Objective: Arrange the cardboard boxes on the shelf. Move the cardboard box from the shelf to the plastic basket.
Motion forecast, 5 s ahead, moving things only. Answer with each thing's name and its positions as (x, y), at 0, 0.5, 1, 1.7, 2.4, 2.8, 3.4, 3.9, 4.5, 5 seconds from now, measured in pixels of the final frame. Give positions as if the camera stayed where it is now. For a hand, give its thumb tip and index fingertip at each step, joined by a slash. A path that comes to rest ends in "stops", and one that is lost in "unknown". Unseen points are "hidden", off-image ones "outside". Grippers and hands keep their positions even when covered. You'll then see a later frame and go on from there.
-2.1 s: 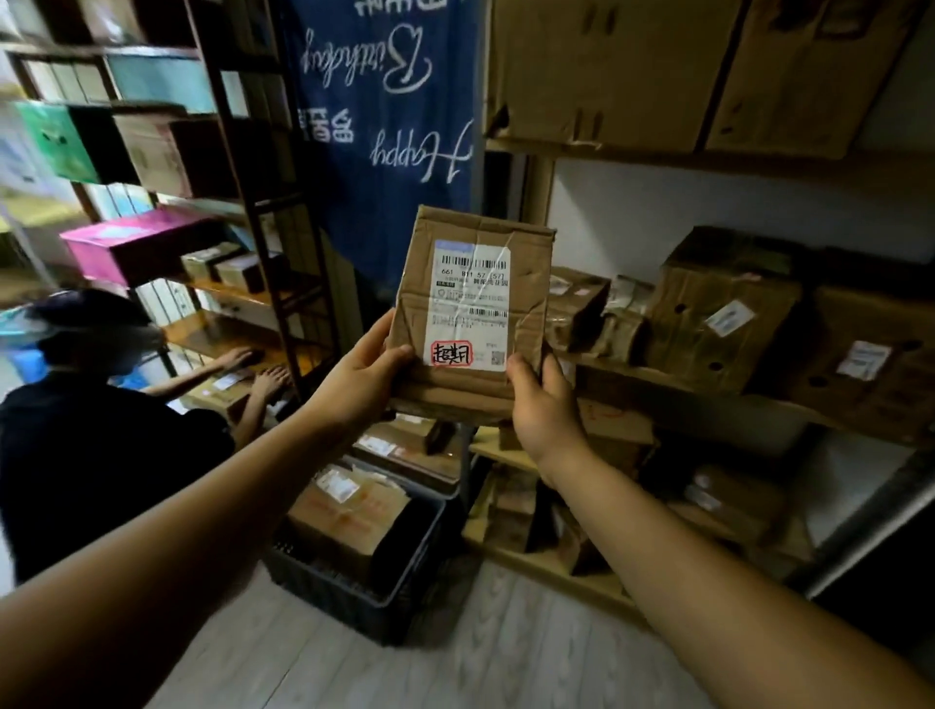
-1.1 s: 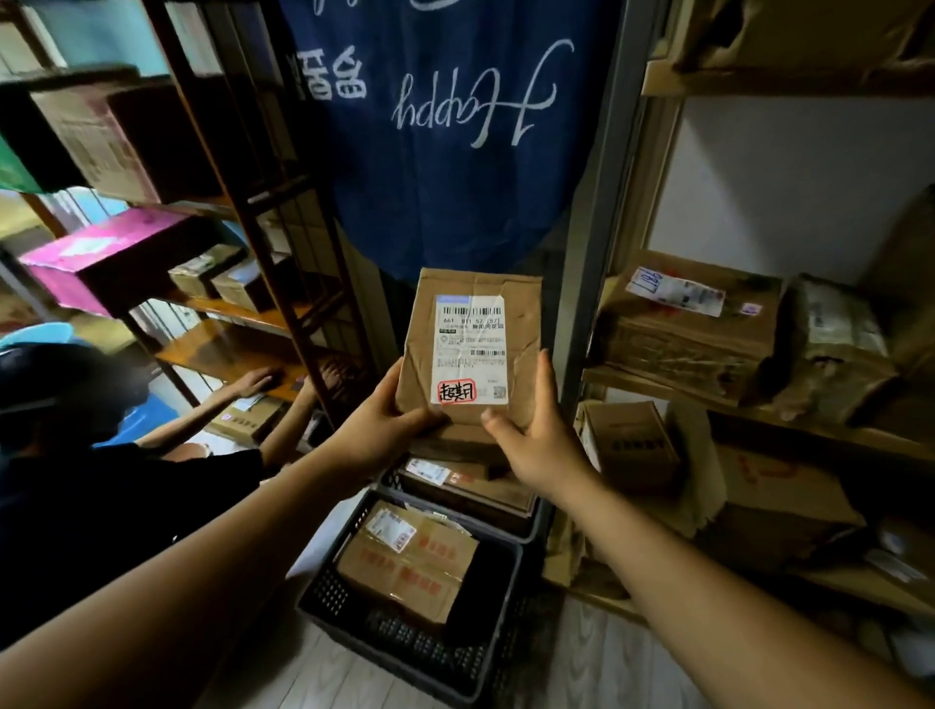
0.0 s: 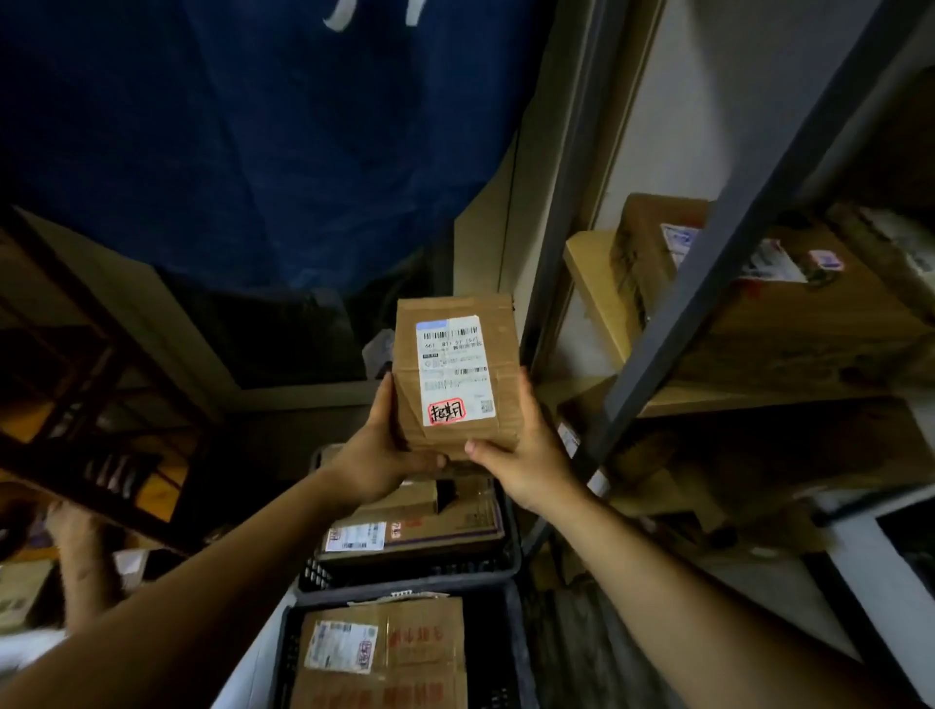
small cardboard box with white label and red stamp: (456, 374) (464, 431) (461, 455) (455, 475) stops
left hand: (438, 469)/(398, 368) (459, 487)/(441, 426) (475, 499)/(450, 453) (420, 498)/(408, 467) (409, 532)/(387, 492) (398, 612)/(353, 548) outside unknown
right hand: (465, 450)/(508, 366) (475, 460)/(493, 424) (485, 477)/(485, 452) (465, 496)/(472, 470) (460, 523)/(480, 495) (489, 589)/(506, 536) outside unknown

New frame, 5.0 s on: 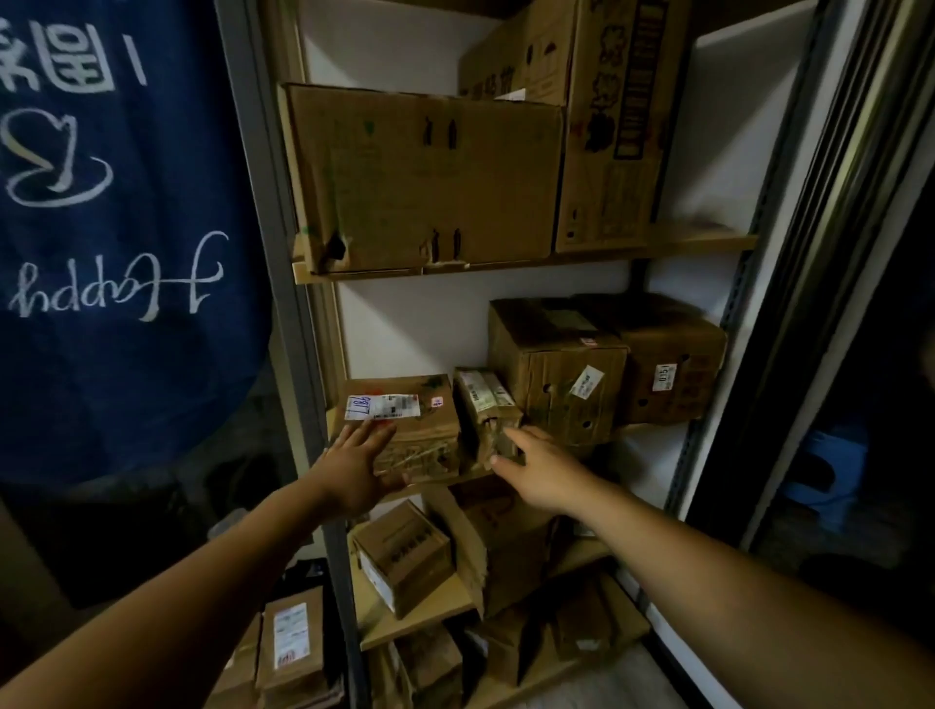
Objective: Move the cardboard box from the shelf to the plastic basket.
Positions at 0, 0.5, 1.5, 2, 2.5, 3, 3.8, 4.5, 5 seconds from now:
left hand: (409, 472)/(394, 410) (426, 446)/(403, 394) (395, 481)/(383, 437) (400, 503)/(382, 443) (443, 446)/(425, 400) (506, 459)/(490, 414) (507, 433)/(495, 388) (570, 375)/(544, 339) (600, 398)/(557, 366)
right hand: (488, 451)/(503, 419) (484, 423)/(488, 395) (446, 460)/(443, 437) (452, 477)/(446, 443) (498, 427)/(500, 393) (515, 452)/(504, 416) (529, 416)/(522, 391) (606, 364)/(602, 346) (638, 396)/(643, 365)

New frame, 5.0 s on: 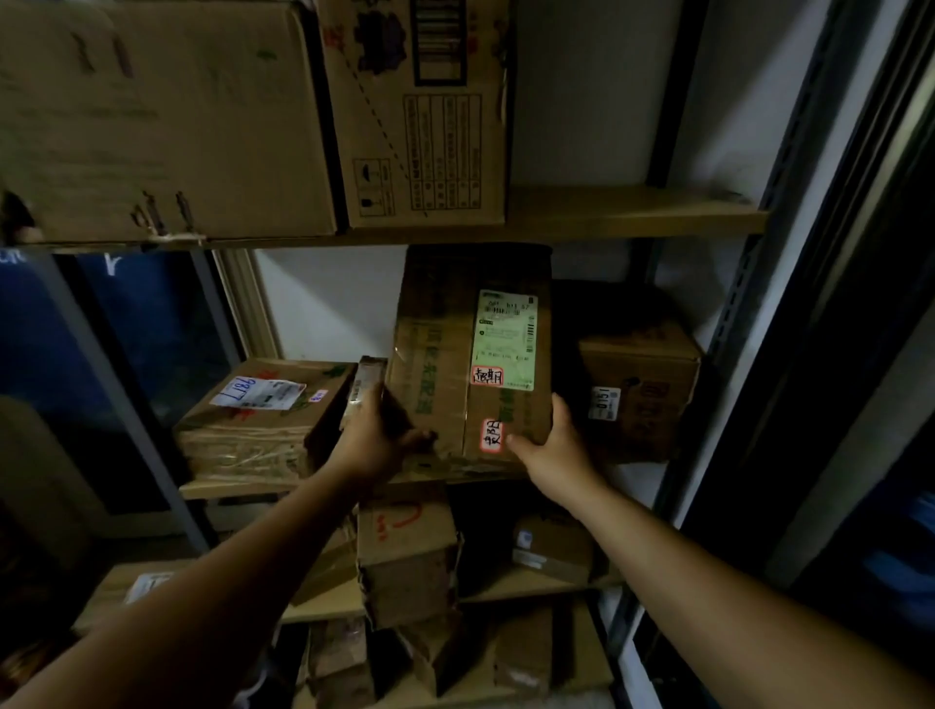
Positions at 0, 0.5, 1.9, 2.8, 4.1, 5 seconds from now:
cardboard box with green label and green print: (470, 363) (479, 390) outside outside outside outside
left hand: (433, 432)/(399, 380) (440, 500)/(415, 437) outside outside outside outside
right hand: (506, 435)/(542, 391) (521, 483)/(556, 427) outside outside outside outside

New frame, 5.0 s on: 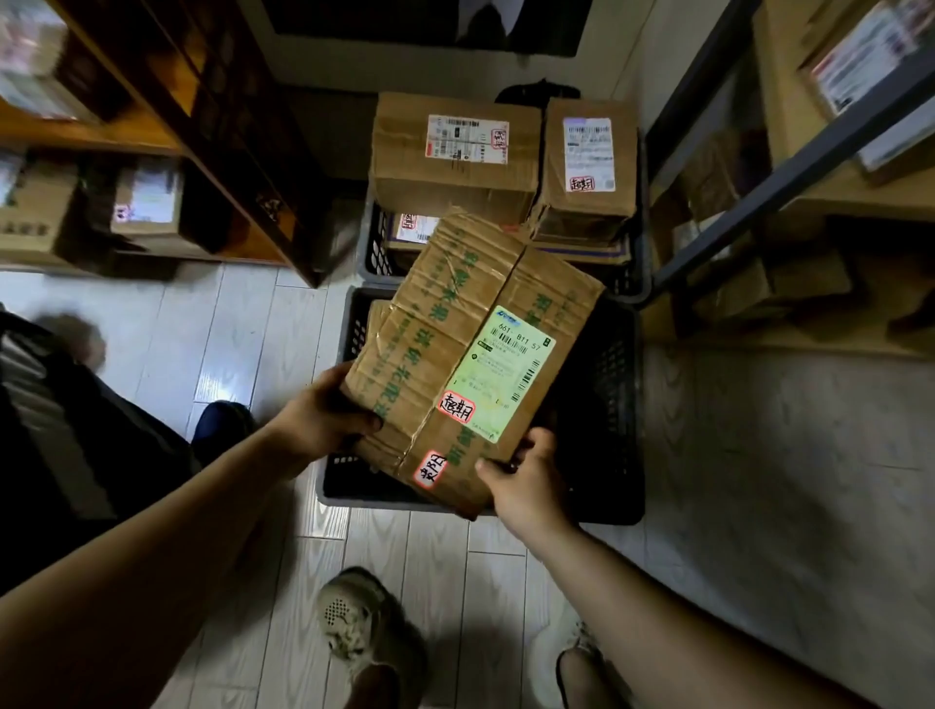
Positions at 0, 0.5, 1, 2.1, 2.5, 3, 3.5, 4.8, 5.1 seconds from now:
cardboard box with green label and green print: (470, 361) (459, 364) (464, 365) (450, 351) stops
left hand: (378, 432)/(378, 375) (380, 413)/(372, 401) (386, 375)/(355, 339) (437, 424)/(374, 303) unknown
right hand: (478, 463)/(520, 430) (533, 322)/(570, 265) (547, 413)/(583, 395) (706, 448)/(711, 370) unknown

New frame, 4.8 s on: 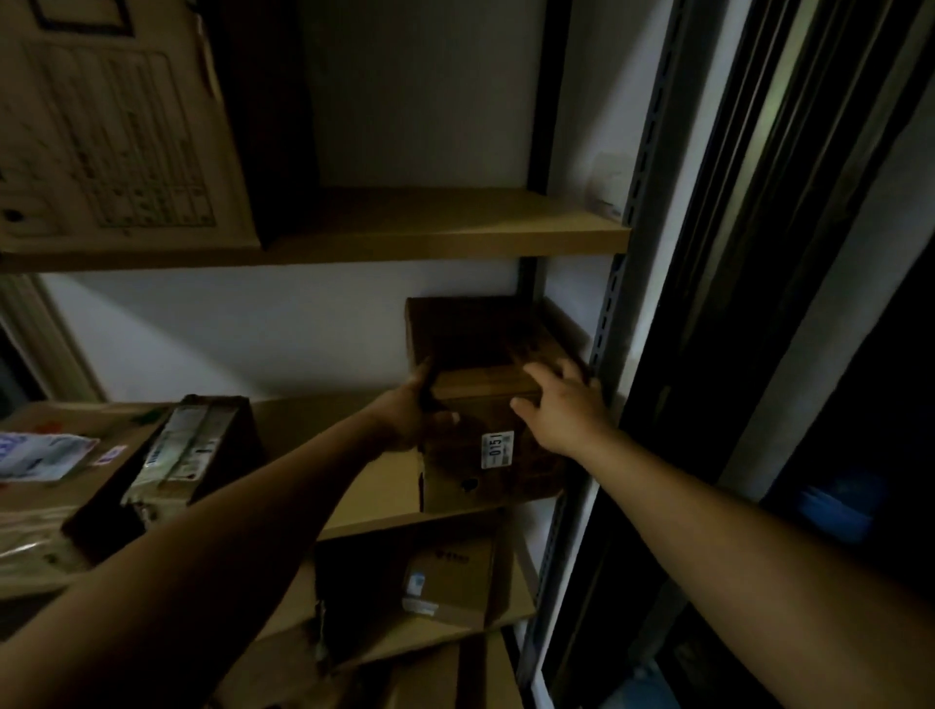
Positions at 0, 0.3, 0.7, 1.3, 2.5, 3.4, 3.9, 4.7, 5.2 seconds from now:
cardboard box with purple print and white label: (489, 402) (448, 405) (386, 410) (386, 434) (384, 450) (380, 474) (378, 486) (411, 437) (402, 462)
left hand: (453, 414)/(435, 348) (413, 400)/(385, 363) (282, 454)/(273, 428) (296, 599)/(255, 538) (284, 490)/(261, 482) (287, 679)/(257, 582) (214, 581)/(135, 558) (284, 522)/(219, 482) (274, 499)/(193, 500)
right hand: (514, 396)/(524, 361) (472, 401)/(478, 368) (385, 469)/(396, 423) (396, 616)/(428, 524) (430, 483)/(473, 488) (418, 620)/(453, 574) (437, 503)/(509, 428) (506, 529)/(551, 502) (492, 539)/(534, 446)

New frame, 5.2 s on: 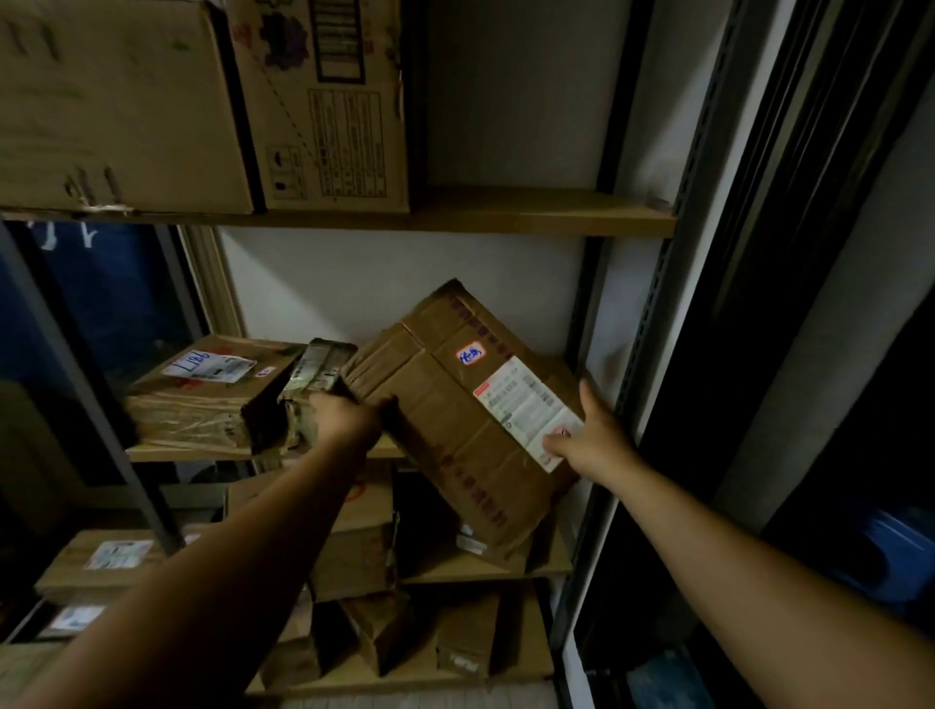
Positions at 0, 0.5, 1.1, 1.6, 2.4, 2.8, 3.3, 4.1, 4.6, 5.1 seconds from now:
cardboard box with purple print and white label: (467, 417) (477, 409) (458, 444) (342, 541) outside outside outside outside (61, 486) (98, 519)
left hand: (390, 394)/(335, 392) (436, 457)/(414, 425) (410, 532)/(373, 480) (249, 703)/(216, 608) outside outside outside outside (5, 499)/(14, 489) (42, 538)/(52, 519)
right hand: (543, 444)/(582, 385) (534, 454)/(533, 438) (521, 516)/(538, 473) (422, 650)/(443, 573) outside outside outside outside (60, 526)/(106, 509) (79, 556)/(127, 538)

